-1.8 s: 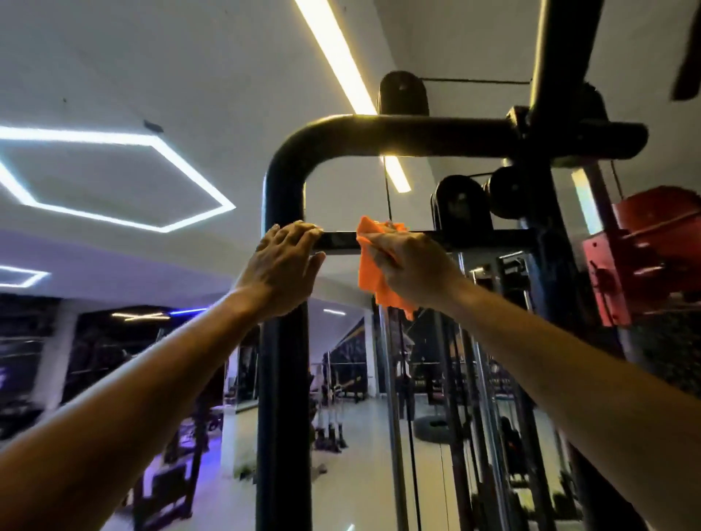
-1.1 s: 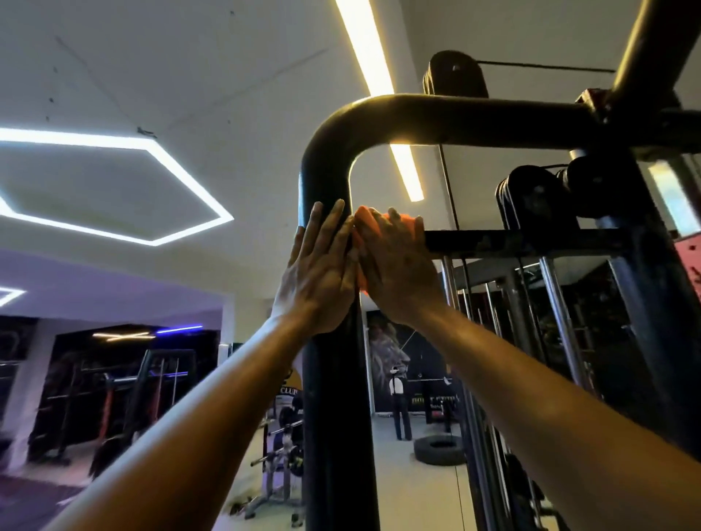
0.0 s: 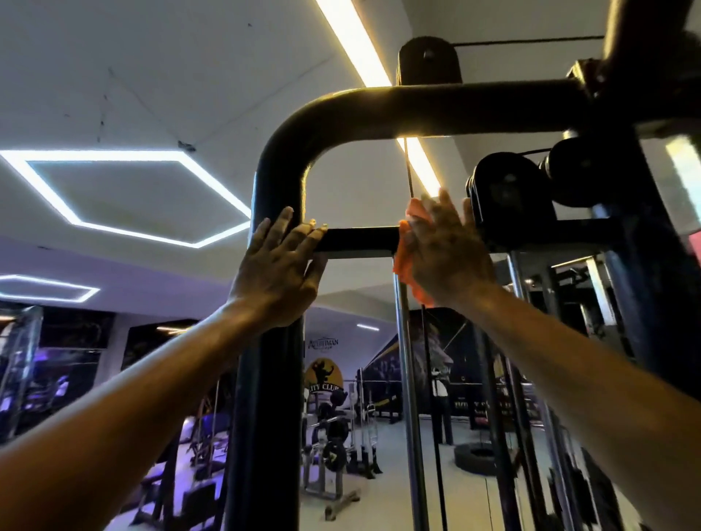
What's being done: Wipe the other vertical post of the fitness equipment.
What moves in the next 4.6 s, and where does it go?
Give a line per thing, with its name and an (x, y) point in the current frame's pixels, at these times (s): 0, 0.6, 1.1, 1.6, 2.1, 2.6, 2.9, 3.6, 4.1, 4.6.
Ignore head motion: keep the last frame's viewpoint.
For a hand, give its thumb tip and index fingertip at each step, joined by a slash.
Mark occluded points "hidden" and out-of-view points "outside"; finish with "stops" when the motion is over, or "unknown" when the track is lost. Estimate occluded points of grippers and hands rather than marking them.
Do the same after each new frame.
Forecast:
orange cleaning cloth: (414, 247) (458, 236) (493, 229) (531, 209) (533, 203) (524, 196) (528, 208) (589, 230) (658, 201) (622, 173)
left hand: (322, 256)/(323, 225) (395, 250)/(390, 214) (447, 251)/(439, 216) (488, 210)/(469, 182) (491, 205)/(488, 169) (486, 217)/(479, 186) (488, 217)/(478, 186) (522, 236)/(521, 203) (591, 240)/(589, 207) (596, 196)/(590, 155)
right hand: (402, 259)/(411, 214) (454, 235)/(459, 196) (485, 219)/(483, 184) (508, 219)/(520, 180) (518, 216)/(514, 176) (514, 205)/(506, 172) (518, 223)/(514, 184) (573, 236)/(567, 204) (656, 202)/(652, 168) (615, 178)/(630, 134)

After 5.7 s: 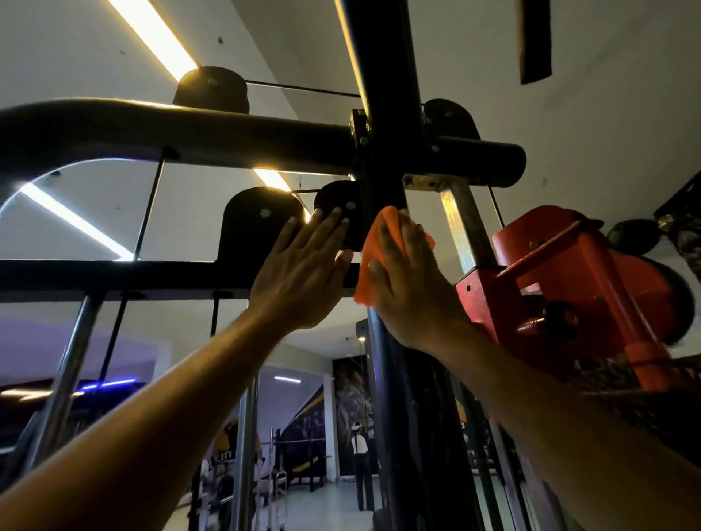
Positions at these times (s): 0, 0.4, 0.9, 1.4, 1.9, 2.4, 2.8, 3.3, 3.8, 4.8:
orange cleaning cloth: (386, 250) (393, 289) (397, 335) (396, 363) (399, 415) (408, 466) (413, 489) outside outside outside
left hand: (348, 254)/(345, 216) (349, 300)/(348, 261) (349, 330)/(351, 326) (362, 316)/(379, 326) (375, 351)/(385, 348) (380, 387)/(390, 371) (380, 398)/(386, 379) (389, 454)/(387, 418) outside/(399, 518) outside
right hand: (374, 260)/(386, 217) (381, 299)/(401, 249) (384, 348)/(402, 295) (383, 374)/(401, 319) (382, 432)/(407, 370) (400, 483)/(422, 418) (403, 506)/(423, 436) outside/(443, 512) outside outside

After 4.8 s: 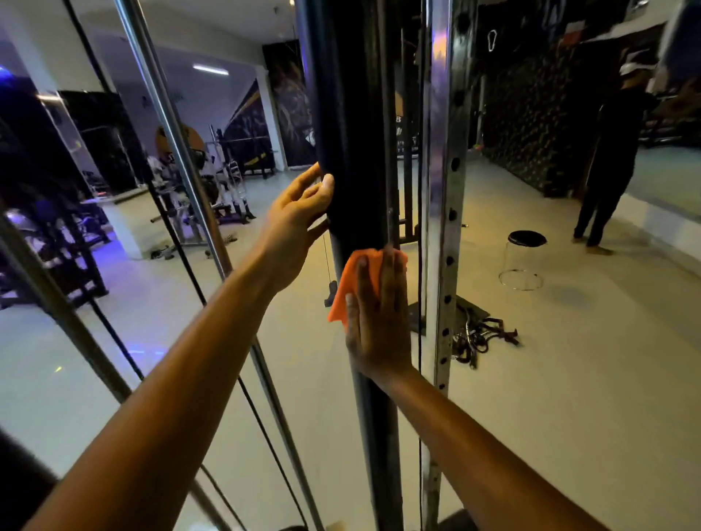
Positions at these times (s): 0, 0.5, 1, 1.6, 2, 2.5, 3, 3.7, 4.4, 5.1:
orange cleaning cloth: (365, 280) (368, 325) (371, 350) (371, 358) (370, 337) (378, 397) (379, 391) (387, 413) (384, 424) (389, 480)
left hand: (333, 189)/(331, 174) (333, 238)/(334, 224) (342, 285)/(341, 264) (340, 303)/(341, 284) (344, 316)/(343, 298) (351, 340)/(352, 329) (355, 358)/(356, 349) (356, 372)/(352, 363) (361, 409)/(354, 391) (367, 440)/(362, 421)
right hand: (345, 295)/(370, 254) (353, 341)/(377, 307) (352, 366)/(379, 335) (357, 374)/(385, 343) (357, 352)/(385, 319) (364, 409)/(396, 375) (365, 404)/(394, 368) (374, 438)/(394, 394) (371, 441)/(396, 408) (381, 495)/(393, 461)

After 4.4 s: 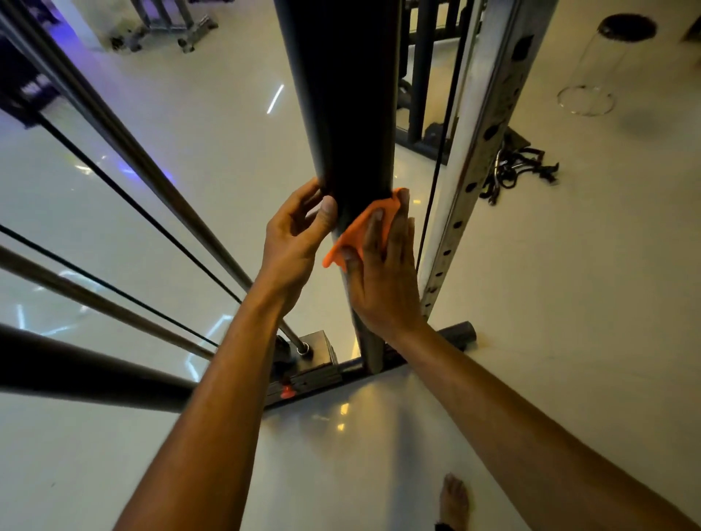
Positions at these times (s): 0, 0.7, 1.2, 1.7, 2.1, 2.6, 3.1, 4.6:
orange cleaning cloth: (365, 230) (369, 299) (371, 309) (370, 318) (372, 315) (372, 316) (372, 327) (372, 344)
left hand: (329, 203)/(323, 180) (339, 251)/(337, 227) (353, 288)/(349, 264) (351, 294)/(344, 274) (353, 299)/(345, 278) (357, 316)/(350, 298) (360, 327)/(352, 309) (358, 337)/(366, 329)
right hand: (344, 252)/(387, 206) (358, 312)/(377, 279) (358, 323)/(378, 294) (357, 329)/(380, 303) (358, 324)/(382, 302) (357, 327)/(377, 308) (357, 336)/(376, 320) (361, 352)/(377, 337)

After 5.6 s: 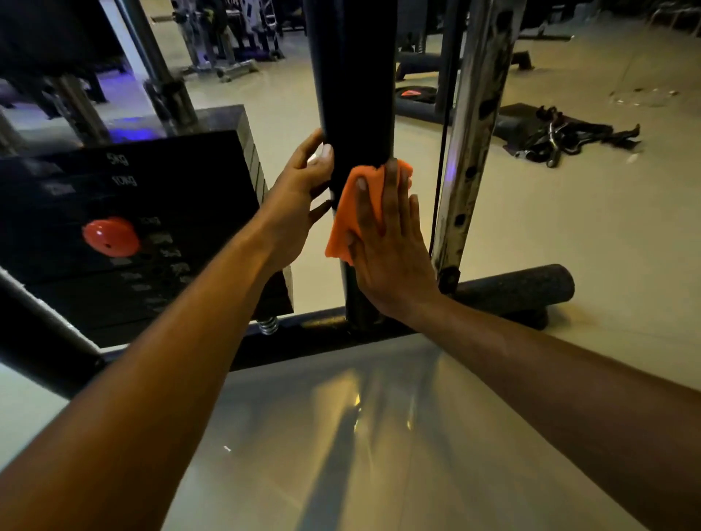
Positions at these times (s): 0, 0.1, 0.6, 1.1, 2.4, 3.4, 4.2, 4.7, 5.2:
orange cleaning cloth: (366, 208) (367, 230) (377, 269) (378, 310) (382, 320) (390, 326) (415, 357) outside hidden
left hand: (330, 159)/(326, 136) (332, 177)/(330, 157) (337, 223)/(341, 208) (344, 264)/(339, 241) (338, 287)/(343, 270) (340, 286)/(351, 278) (363, 348)/(357, 333) (602, 424)/(535, 373) unknown
right hand: (345, 237)/(371, 180) (349, 265)/(370, 210) (354, 295)/(376, 255) (358, 336)/(374, 296) (361, 322)/(400, 306) (366, 341)/(389, 310) (409, 373)/(407, 340) outside/(636, 378) unknown

